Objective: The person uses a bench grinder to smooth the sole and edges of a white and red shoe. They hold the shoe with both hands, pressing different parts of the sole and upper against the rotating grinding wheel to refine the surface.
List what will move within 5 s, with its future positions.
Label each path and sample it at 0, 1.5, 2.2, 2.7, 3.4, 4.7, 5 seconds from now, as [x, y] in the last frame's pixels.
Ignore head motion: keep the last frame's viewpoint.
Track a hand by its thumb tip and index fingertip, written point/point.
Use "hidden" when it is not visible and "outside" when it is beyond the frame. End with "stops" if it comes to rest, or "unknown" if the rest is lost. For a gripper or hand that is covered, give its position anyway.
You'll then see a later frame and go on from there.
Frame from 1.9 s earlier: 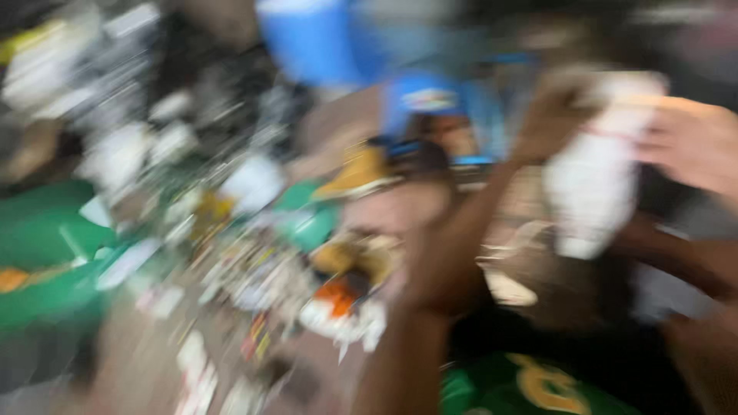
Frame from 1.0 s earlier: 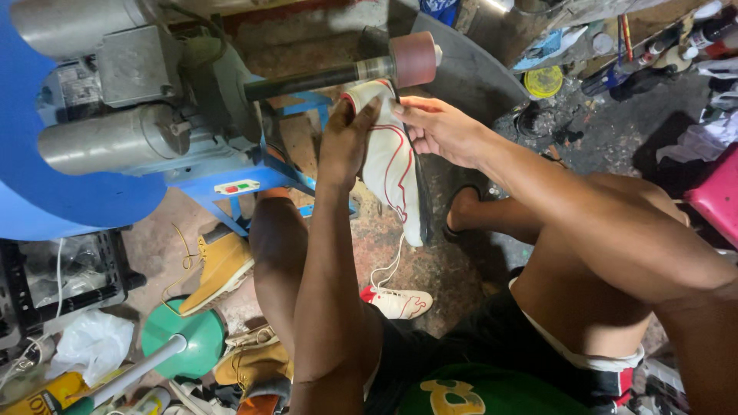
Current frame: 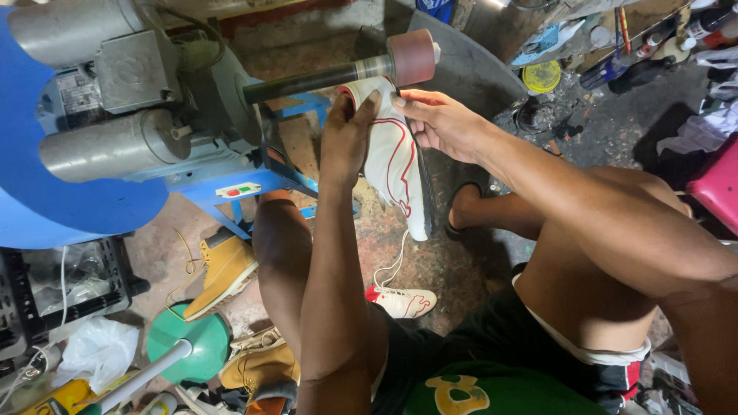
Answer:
white shoe with red trim and black sole: [394, 157] [392, 164] [389, 164] [386, 154] [379, 111] [376, 112] [375, 107]
left hand: [373, 94]/[377, 89] [381, 104]/[381, 93] [386, 105]/[383, 88] [401, 136]/[360, 93] [385, 148]/[354, 81] [371, 150]/[353, 80] [369, 140]/[355, 70]

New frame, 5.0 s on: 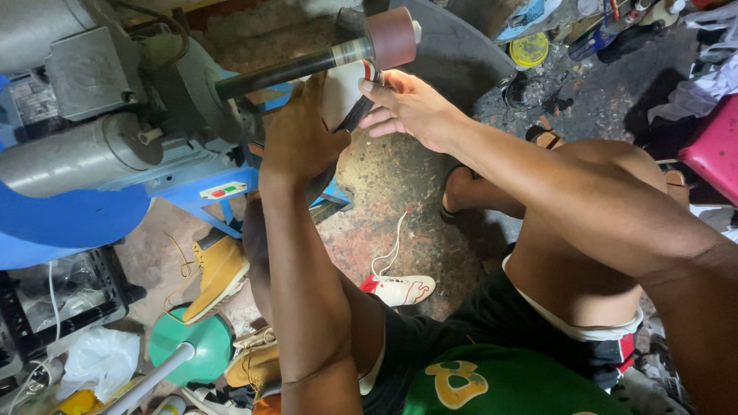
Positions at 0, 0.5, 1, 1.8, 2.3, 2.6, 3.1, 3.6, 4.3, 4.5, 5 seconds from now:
white shoe with red trim and black sole: [344, 99] [344, 97] [348, 100] [348, 94] [351, 96] [352, 96] [351, 97] [352, 99] [351, 104] [360, 119] [394, 114]
left hand: [341, 134]/[319, 61] [342, 135]/[321, 62] [346, 143]/[326, 68] [342, 130]/[326, 59] [348, 137]/[333, 65] [347, 138]/[333, 66] [344, 137]/[329, 64] [348, 139]/[332, 67] [349, 146]/[330, 75] [367, 147]/[345, 98] [395, 124]/[390, 106]
right hand: [364, 85]/[360, 91] [366, 85]/[365, 89] [371, 88]/[368, 91] [367, 92]/[366, 78] [372, 94]/[371, 84] [374, 95]/[373, 86] [373, 86]/[370, 85] [374, 87]/[371, 89] [374, 100]/[372, 93] [376, 132]/[388, 99] [401, 150]/[432, 100]

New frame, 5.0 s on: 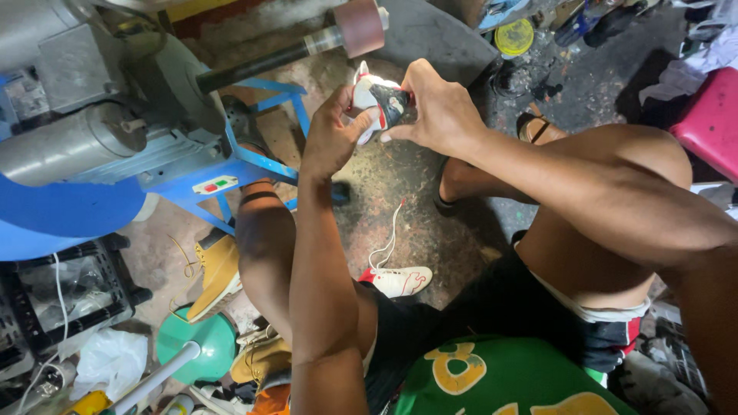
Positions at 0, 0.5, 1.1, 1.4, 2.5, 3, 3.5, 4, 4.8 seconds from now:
white shoe with red trim and black sole: [376, 106] [376, 113] [344, 100] [321, 104] [298, 89] [294, 92] [290, 95] [292, 94] [297, 93]
left hand: [377, 115]/[372, 98] [366, 98]/[372, 93] [320, 93]/[298, 90] [318, 116]/[347, 128] [294, 81]/[331, 72] [297, 84]/[333, 76] [292, 89]/[325, 89] [296, 94]/[329, 93] [295, 94]/[328, 80]
right hand: [385, 141]/[412, 90] [377, 149]/[405, 99] [365, 88]/[374, 94] [362, 79]/[372, 86] [334, 74]/[342, 76] [334, 73]/[342, 75] [331, 80]/[338, 80] [334, 83]/[338, 79] [340, 89]/[342, 78]

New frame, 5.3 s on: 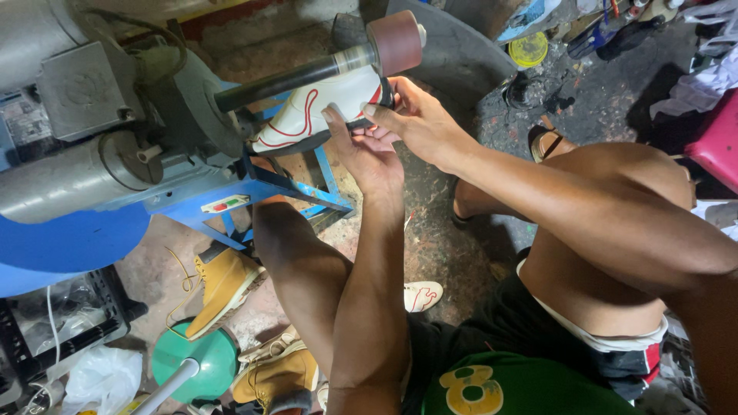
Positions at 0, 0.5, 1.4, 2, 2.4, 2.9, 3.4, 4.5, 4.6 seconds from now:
white shoe with red trim and black sole: [321, 111] [352, 108] [406, 101] [413, 99] [414, 97] [408, 98] [406, 98] [413, 105] [411, 110]
left hand: [322, 114]/[352, 101] [323, 119]/[354, 87] [377, 106]/[415, 93] [388, 106]/[419, 96] [389, 106]/[423, 88] [379, 109]/[424, 92] [381, 112]/[418, 93] [393, 112]/[427, 120] [410, 113]/[442, 126]
right hand: [368, 110]/[368, 94] [371, 146]/[384, 107] [417, 130]/[436, 102] [431, 128]/[446, 99] [436, 114]/[441, 94] [438, 100]/[434, 94] [432, 90]/[435, 94] [434, 116]/[421, 94] [436, 122]/[421, 107]

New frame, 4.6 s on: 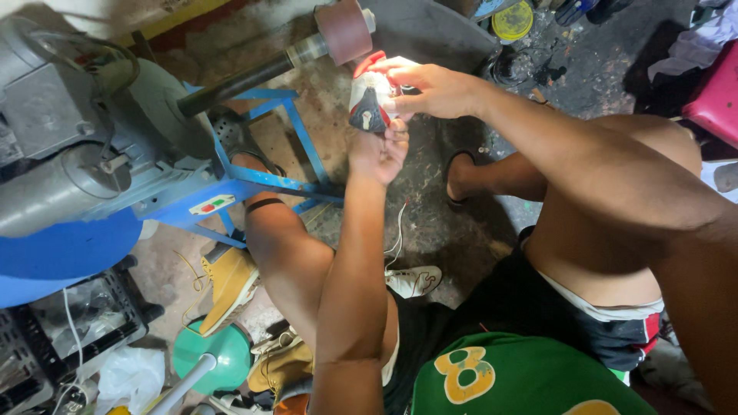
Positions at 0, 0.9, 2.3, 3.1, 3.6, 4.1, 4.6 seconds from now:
white shoe with red trim and black sole: [372, 97] [365, 101] [390, 102] [403, 97] [388, 79] [402, 73] [408, 75]
left hand: [377, 100]/[410, 109] [346, 118]/[371, 105] [348, 113]/[369, 125] [397, 98]/[366, 95] [403, 96]/[360, 82] [398, 82]/[363, 67] [397, 76]/[365, 65]
right hand: [391, 108]/[379, 93] [390, 118]/[360, 85] [389, 111]/[398, 95] [392, 90]/[389, 64] [388, 99]/[389, 64] [384, 84]/[392, 57] [383, 75]/[400, 62]

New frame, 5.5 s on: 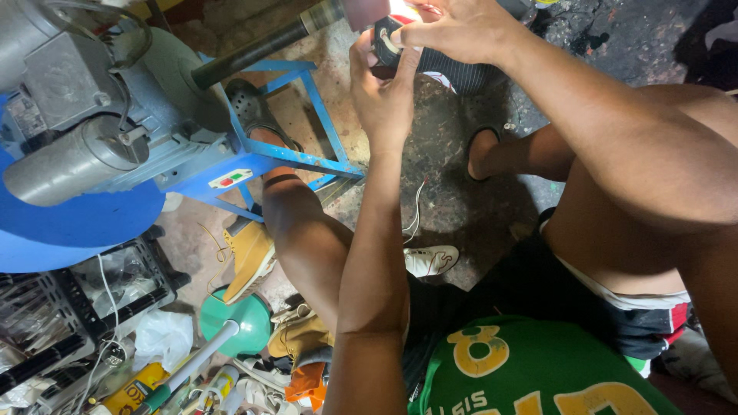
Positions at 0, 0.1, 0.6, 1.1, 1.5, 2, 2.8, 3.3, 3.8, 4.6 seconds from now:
white shoe with red trim and black sole: [421, 55] [421, 56] [419, 51] [412, 39] [413, 39] [412, 43] [411, 40] [407, 41] [407, 43] [408, 36]
left hand: [414, 44]/[386, 30] [415, 44]/[386, 31] [417, 49]/[380, 27] [409, 46]/[386, 28] [405, 39]/[380, 21] [408, 42]/[383, 22] [414, 52]/[384, 26] [432, 66]/[381, 29] [428, 66]/[382, 32] [424, 63]/[381, 27]
right hand: [403, 37]/[424, 28] [404, 38]/[421, 27] [407, 44]/[414, 25] [397, 45]/[431, 26] [395, 36]/[421, 15] [399, 38]/[428, 20] [406, 47]/[411, 13] [422, 61]/[407, 15] [422, 71]/[403, 12] [411, 58]/[401, 4]

